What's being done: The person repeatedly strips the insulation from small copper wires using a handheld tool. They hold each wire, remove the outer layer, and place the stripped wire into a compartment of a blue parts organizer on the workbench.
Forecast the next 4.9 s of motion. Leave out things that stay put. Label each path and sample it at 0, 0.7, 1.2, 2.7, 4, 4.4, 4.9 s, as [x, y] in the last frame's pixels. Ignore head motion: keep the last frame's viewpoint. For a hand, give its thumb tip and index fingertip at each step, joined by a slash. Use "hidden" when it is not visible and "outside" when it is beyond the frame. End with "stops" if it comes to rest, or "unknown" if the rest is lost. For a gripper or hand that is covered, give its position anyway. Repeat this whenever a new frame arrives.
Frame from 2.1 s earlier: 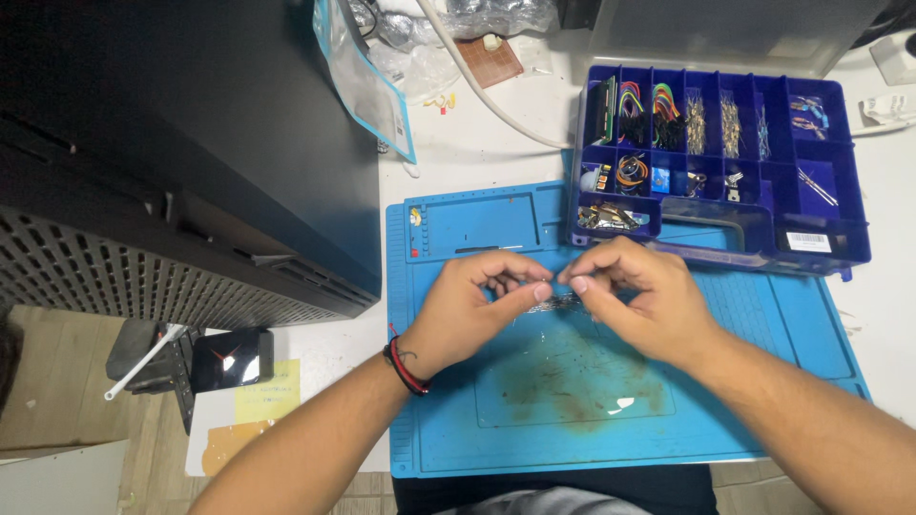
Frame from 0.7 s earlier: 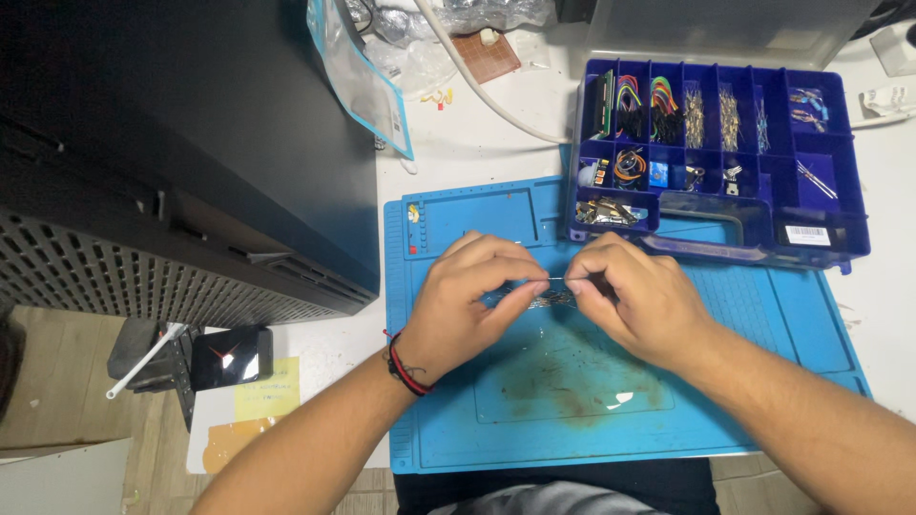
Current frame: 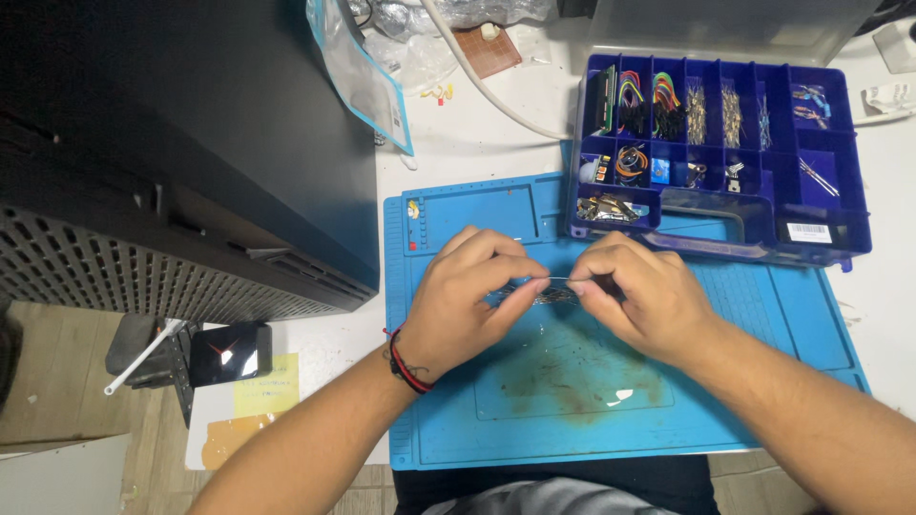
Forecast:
right hand: [575, 282]/[577, 278] [583, 265]/[580, 264] [570, 282]/[564, 279] [566, 280]/[565, 274] [574, 266]/[569, 263] [564, 273]/[560, 272] [559, 279]/[555, 275]

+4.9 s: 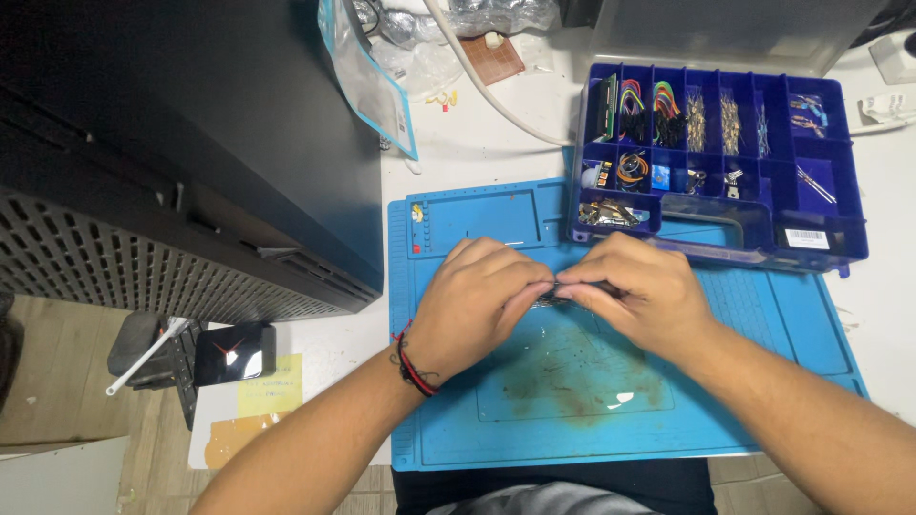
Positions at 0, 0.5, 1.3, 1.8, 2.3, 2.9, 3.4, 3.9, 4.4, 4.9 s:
small resistor with thin wire leads: [555, 282] [556, 278] [754, 125] hidden hidden hidden hidden hidden hidden hidden
small resistor with thin wire leads: hidden hidden hidden hidden hidden hidden [547, 293] [544, 280] [553, 278] [606, 240]
left hand: [544, 286]/[551, 279] [541, 285]/[550, 275] [550, 284]/[549, 251] [536, 280]/[546, 258] [523, 315]/[517, 282] [523, 302]/[512, 303] [527, 299]/[519, 301] [520, 292]/[514, 294] [536, 284]/[539, 278] [545, 287]/[547, 253]
right hand: [560, 281]/[556, 278] [564, 273]/[562, 273] [771, 128]/[771, 142] [786, 132]/[776, 80] [752, 136]/[757, 86] [551, 311]/[551, 284] [556, 298]/[557, 290] [577, 277]/[561, 256] [575, 280]/[556, 261] [614, 237]/[622, 241]

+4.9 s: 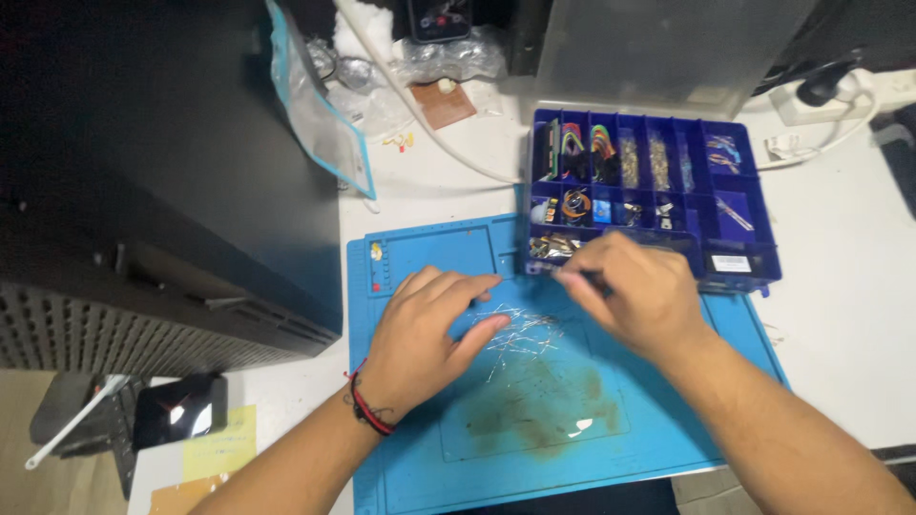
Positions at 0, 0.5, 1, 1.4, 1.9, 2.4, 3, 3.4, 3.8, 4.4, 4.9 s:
small resistor with thin wire leads: hidden hidden hidden hidden [506, 338] [506, 322] [508, 315] [509, 305] [512, 311] stops
left hand: [501, 320]/[501, 287] [502, 371]/[486, 351] [487, 353]/[479, 349] [495, 338]/[479, 349] [496, 346]/[482, 340] [499, 326]/[494, 324] [500, 322]/[504, 304] [498, 312]/[503, 295] [501, 314]/[508, 306] [494, 319]/[508, 309] [497, 322]/[503, 317]
right hand: [562, 269]/[570, 273] [677, 166]/[718, 131] [529, 342]/[529, 330] [528, 347]/[536, 348] [514, 343]/[530, 338] [519, 319]/[519, 317] [522, 313]/[514, 300] [518, 317]/[518, 297] [519, 314]/[520, 308] [521, 316]/[521, 297] [515, 315]/[518, 315]

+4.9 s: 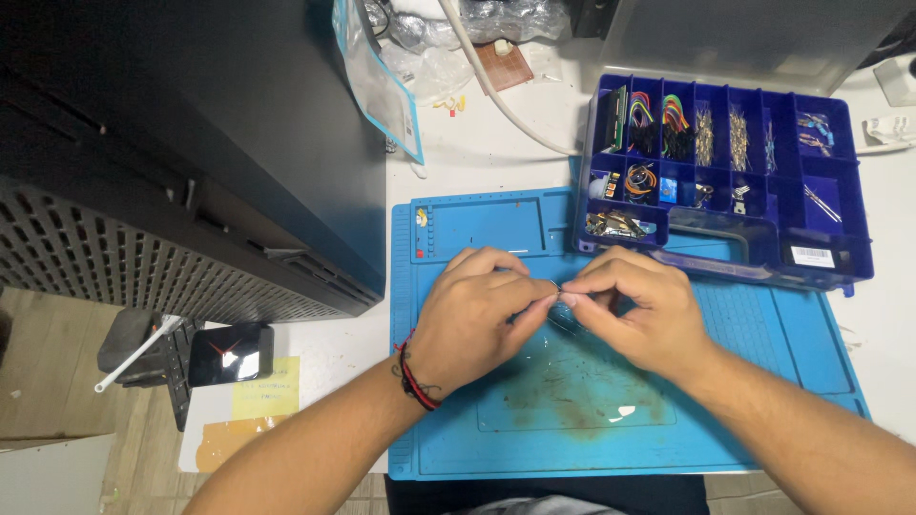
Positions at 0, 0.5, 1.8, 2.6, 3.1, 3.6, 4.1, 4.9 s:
left hand: [547, 299]/[555, 294] [542, 290]/[552, 264] [508, 283]/[490, 307] [520, 313]/[508, 314] [529, 297]/[521, 299] [541, 299]/[541, 296] [544, 302]/[550, 297] [544, 287]/[558, 284]
right hand: [567, 293]/[569, 293] [580, 278]/[574, 281] [647, 213]/[634, 194] [558, 320]/[564, 316] [563, 305]/[570, 303] [568, 292]/[568, 292] [567, 290]/[562, 287] [575, 284]/[570, 276]

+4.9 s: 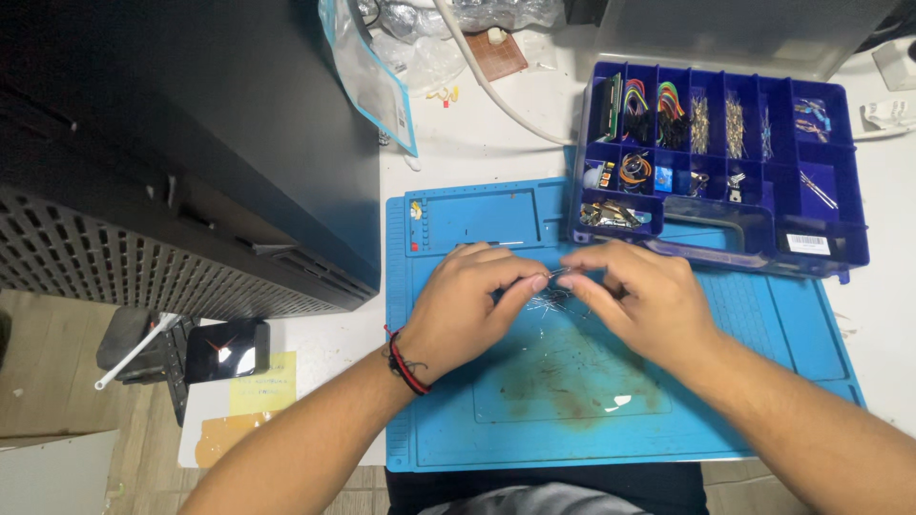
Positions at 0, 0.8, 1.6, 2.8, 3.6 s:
small resistor with thin wire leads: [554, 275] [556, 286] [752, 116] hidden hidden
left hand: [539, 278]/[553, 275] [538, 290]/[553, 290] [524, 264]/[530, 263] [524, 292]/[510, 298] [532, 299]/[529, 296]
right hand: [571, 275]/[566, 267] [571, 280]/[564, 284] [764, 118]/[776, 126] [561, 300]/[562, 281] [561, 301]/[567, 300]

